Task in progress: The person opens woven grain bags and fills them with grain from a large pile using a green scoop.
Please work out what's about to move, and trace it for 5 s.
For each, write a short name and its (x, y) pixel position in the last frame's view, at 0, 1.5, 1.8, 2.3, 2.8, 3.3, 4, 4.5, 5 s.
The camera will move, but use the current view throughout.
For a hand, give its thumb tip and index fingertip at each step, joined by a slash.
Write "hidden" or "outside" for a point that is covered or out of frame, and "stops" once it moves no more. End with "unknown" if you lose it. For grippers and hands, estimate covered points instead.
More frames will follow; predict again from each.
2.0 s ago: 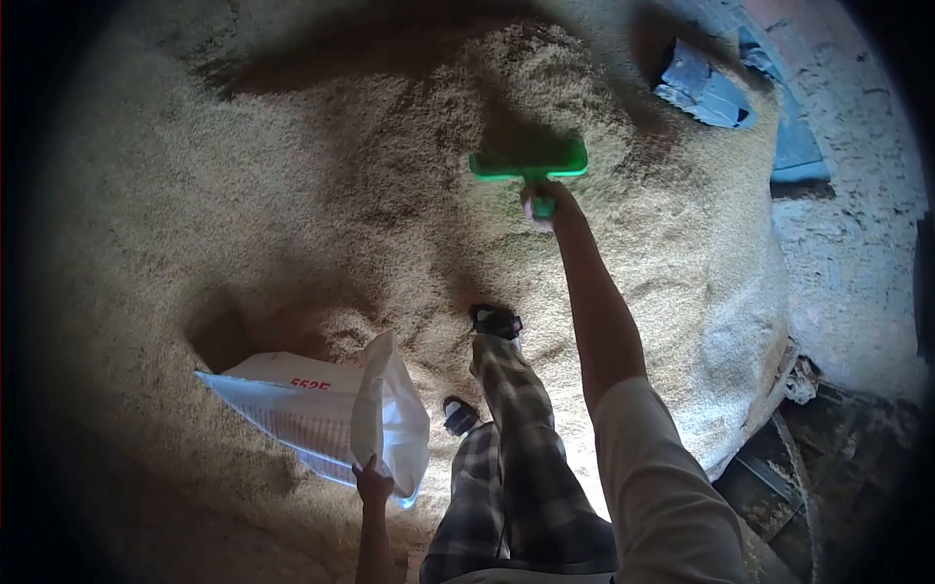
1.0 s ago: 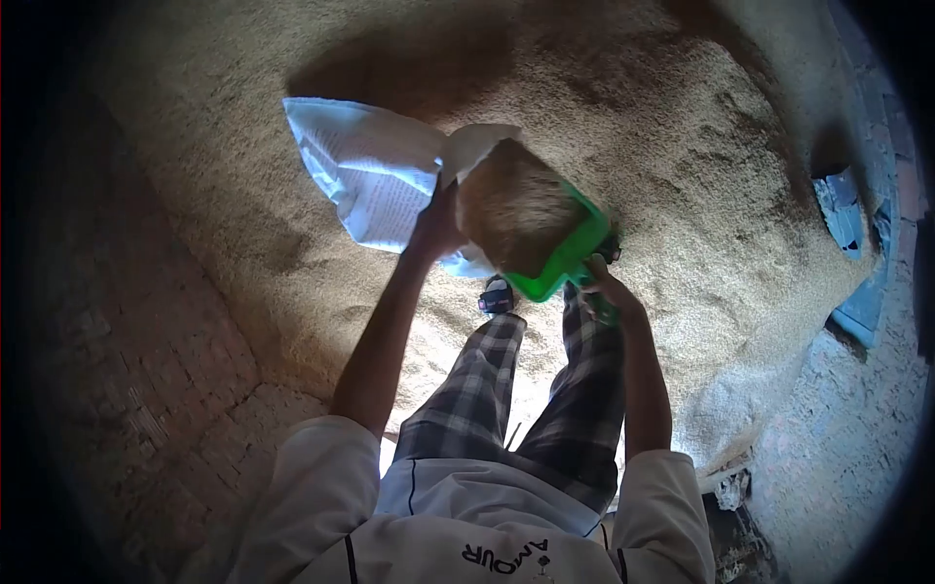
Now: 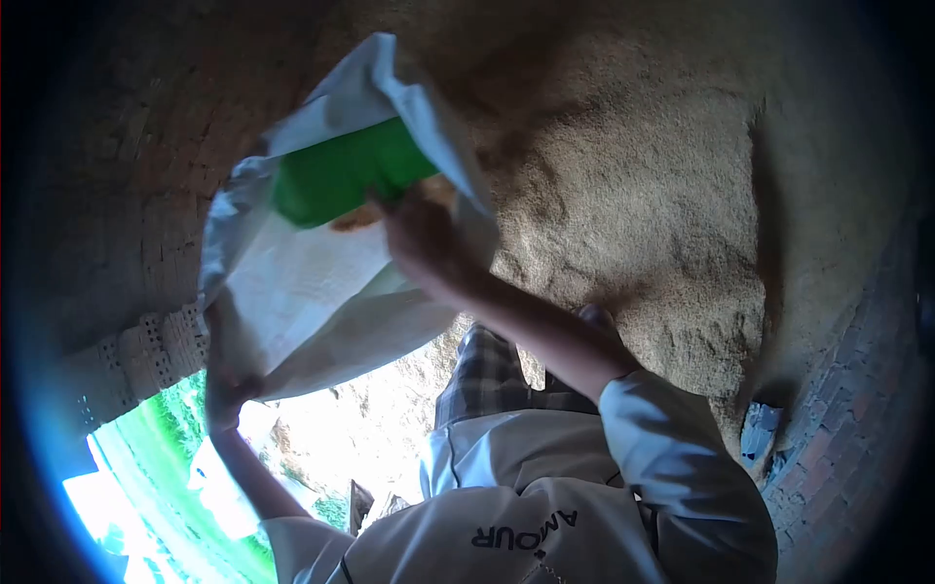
green plastic scoop: (351, 172) (575, 294) (591, 310) (567, 308) (587, 299) (581, 288) (577, 289) (554, 302) (533, 264)
white woven grain bag: (336, 248) (385, 313) (411, 306) (411, 306) (411, 306) (411, 306) (411, 306) (411, 306) (393, 310)
left hand: (259, 412)/(224, 311) (422, 326)/(418, 296) (455, 367)/(456, 361) (440, 364)/(442, 369) (437, 385)/(443, 396) (432, 384)/(429, 389) (424, 423)/(419, 419) (432, 308)/(427, 298) (424, 289)/(412, 278)
right hand: (386, 209)/(384, 199) (594, 336)/(595, 333) (603, 332)/(603, 335) (578, 328)/(580, 330) (605, 320)/(608, 325) (601, 312)/(600, 314) (592, 315)/(594, 314) (575, 322)/(573, 325) (543, 289)/(544, 292)

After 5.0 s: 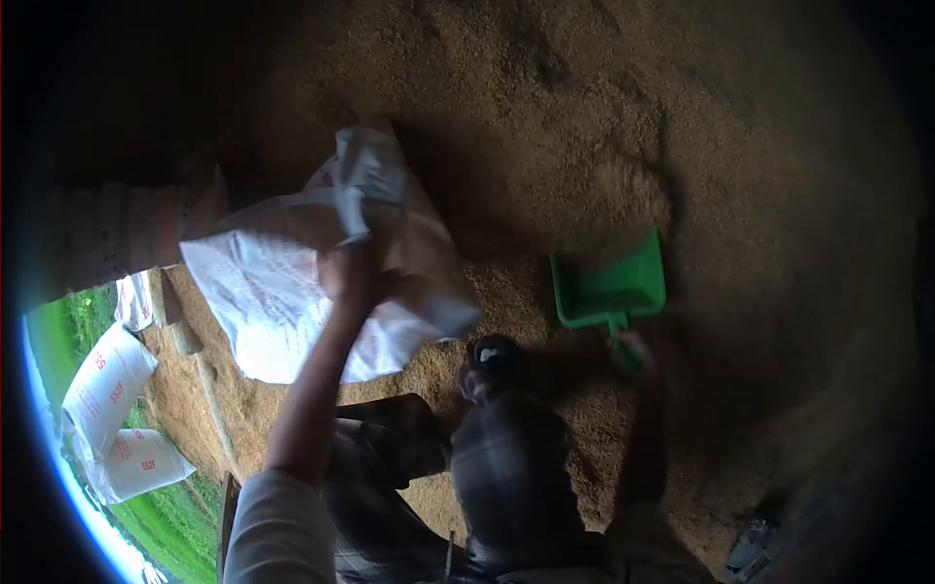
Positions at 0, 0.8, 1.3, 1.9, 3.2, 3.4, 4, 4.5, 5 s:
green plastic scoop: (609, 285) (589, 204) (339, 237) (590, 198) (522, 144) (513, 143) (521, 142) (441, 247) (325, 237)
white woven grain bag: (324, 277) (326, 260) (313, 268) (319, 255) (328, 259) (322, 258) (318, 264) (307, 276) (283, 282)
left hand: (400, 268)/(382, 234) (302, 263)/(312, 228) (260, 266)/(242, 216) (247, 264)/(239, 278) (279, 255)/(249, 227) (267, 266)/(242, 251) (269, 278)/(255, 265) (269, 258)/(274, 252) (213, 300)/(220, 277)
right hand: (616, 336)/(612, 339) (605, 263)/(600, 261) (399, 270)/(378, 246) (611, 259)/(612, 260) (553, 142)/(535, 149) (534, 148)/(519, 150) (535, 155)/(523, 162) (472, 246)/(476, 258) (303, 241)/(290, 216)

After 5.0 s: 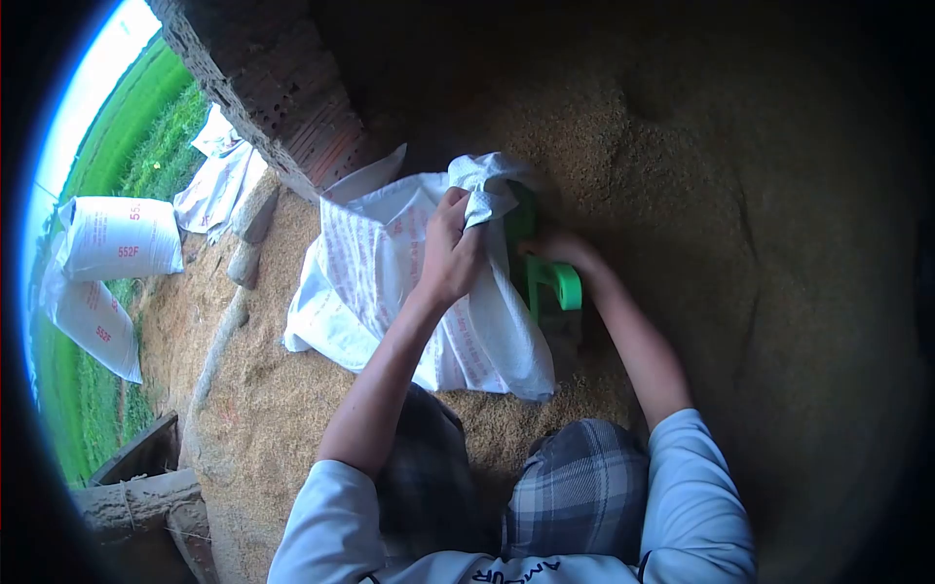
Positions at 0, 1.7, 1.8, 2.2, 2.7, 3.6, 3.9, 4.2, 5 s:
green plastic scoop: (532, 255) (663, 368) (665, 309) (666, 292) (680, 266) (684, 291) (655, 314) (529, 301) (633, 260)
white woven grain bag: (416, 280) (554, 276) (554, 271) (547, 271) (558, 257) (515, 263) (456, 273) (423, 277) (445, 278)
left hand: (482, 209)/(490, 201) (543, 283)/(560, 213) (543, 285)/(558, 214) (535, 284)/(552, 216) (534, 285)/(557, 216) (479, 276)/(535, 231) (490, 274)/(536, 221) (491, 250)/(496, 197) (457, 254)/(510, 205)
right hand: (513, 246)/(507, 221) (679, 376)/(672, 377) (673, 315)/(668, 315) (678, 303)/(668, 300) (692, 281)/(680, 279) (692, 309)/(683, 313) (680, 325)/(673, 331) (515, 278)/(513, 268) (675, 316)/(673, 312)

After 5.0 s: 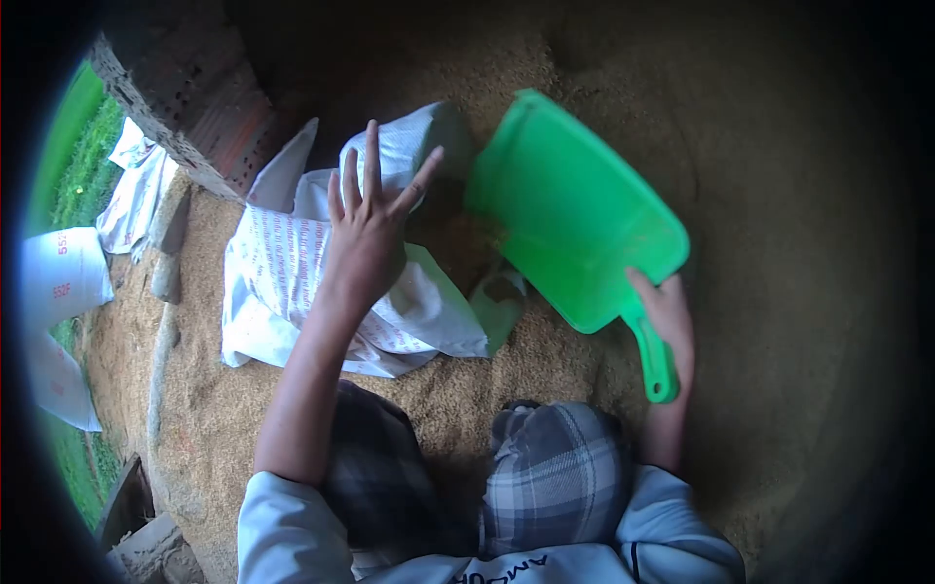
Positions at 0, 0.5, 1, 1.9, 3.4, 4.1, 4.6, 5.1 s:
green plastic scoop: (577, 212) (586, 290) (562, 212) (544, 181) (421, 207) (527, 187) (662, 380) (656, 306)
white woven grain bag: (365, 255) (396, 242) (436, 224) (446, 221) (370, 268) (408, 250) (428, 241) (451, 235)
left hand: (376, 226)/(433, 160) (432, 233)/(439, 189) (445, 238)/(456, 187) (452, 250)/(465, 191) (352, 196)/(345, 168) (349, 213)/(340, 161) (385, 206)/(386, 153) (419, 199)/(428, 149)
right hand: (631, 269)/(628, 265) (627, 309)/(620, 312) (592, 216)/(585, 220) (557, 188)/(543, 188) (439, 225)/(459, 228) (593, 247)/(608, 213) (690, 403)/(673, 402) (687, 314)/(670, 316)

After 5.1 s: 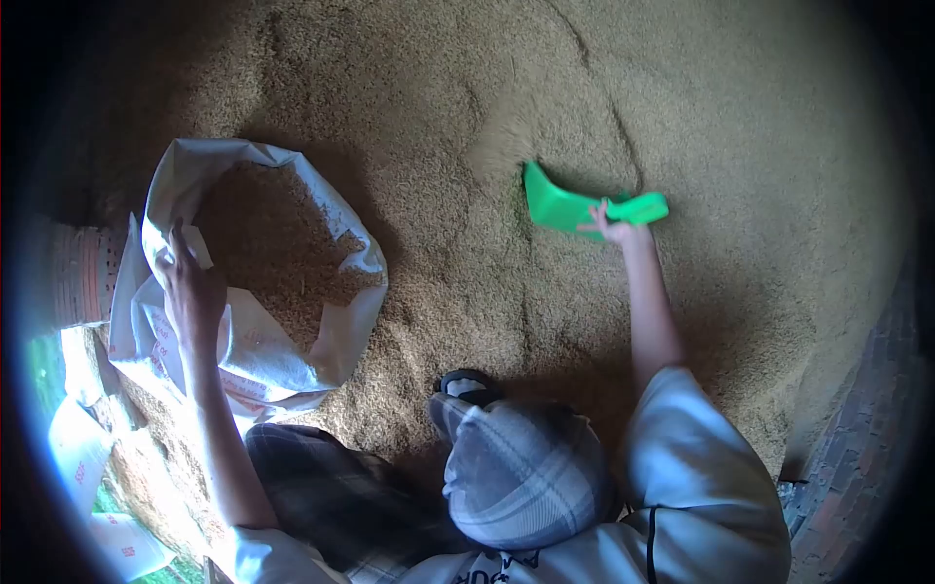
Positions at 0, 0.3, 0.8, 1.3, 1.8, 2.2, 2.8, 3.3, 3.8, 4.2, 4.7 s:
green plastic scoop: (573, 206) (573, 198) (577, 180) (575, 159) (550, 194) (406, 225) (236, 299) (149, 343) (244, 183) (574, 316) (484, 266)
white woven grain bag: (248, 280) (257, 278) (261, 274) (250, 273) (218, 309) (183, 384) (154, 433) (176, 380) (223, 342) (224, 325) (245, 308)
left hand: (198, 268)/(175, 216) (200, 280)/(177, 220) (197, 284)/(180, 222) (190, 300)/(167, 239) (188, 319)/(156, 256) (167, 327)/(132, 264) (103, 365)/(75, 341) (132, 357)/(104, 308) (143, 330)/(110, 290) (157, 303)/(121, 268) (183, 278)/(154, 237)
right hand: (615, 206)/(595, 212) (592, 204)/(572, 209) (593, 185)/(578, 194) (587, 167)/(581, 175) (593, 220)/(576, 213) (461, 208)/(448, 230) (242, 307)/(272, 316) (214, 371)/(151, 290) (376, 242)/(358, 174) (638, 317)/(629, 321) (524, 285)/(506, 293)

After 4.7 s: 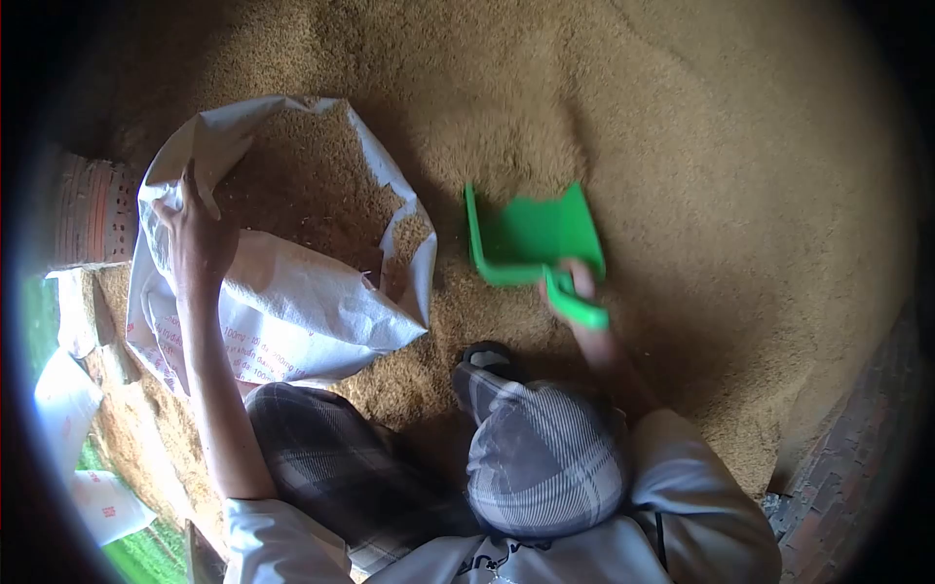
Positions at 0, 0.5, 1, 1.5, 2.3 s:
green plastic scoop: (533, 237) (528, 133) (544, 126) (542, 62) (550, 70)
white woven grain bag: (280, 251) (271, 246) (293, 228) (297, 216) (295, 224)
left hand: (213, 213)/(186, 164) (200, 235)/(171, 179) (215, 208)/(196, 159) (212, 229)/(198, 165) (217, 232)/(200, 168)
right hand: (571, 260)/(553, 265) (575, 138)/(554, 144) (607, 139)/(584, 146) (585, 72)/(566, 71) (549, 85)/(547, 87)

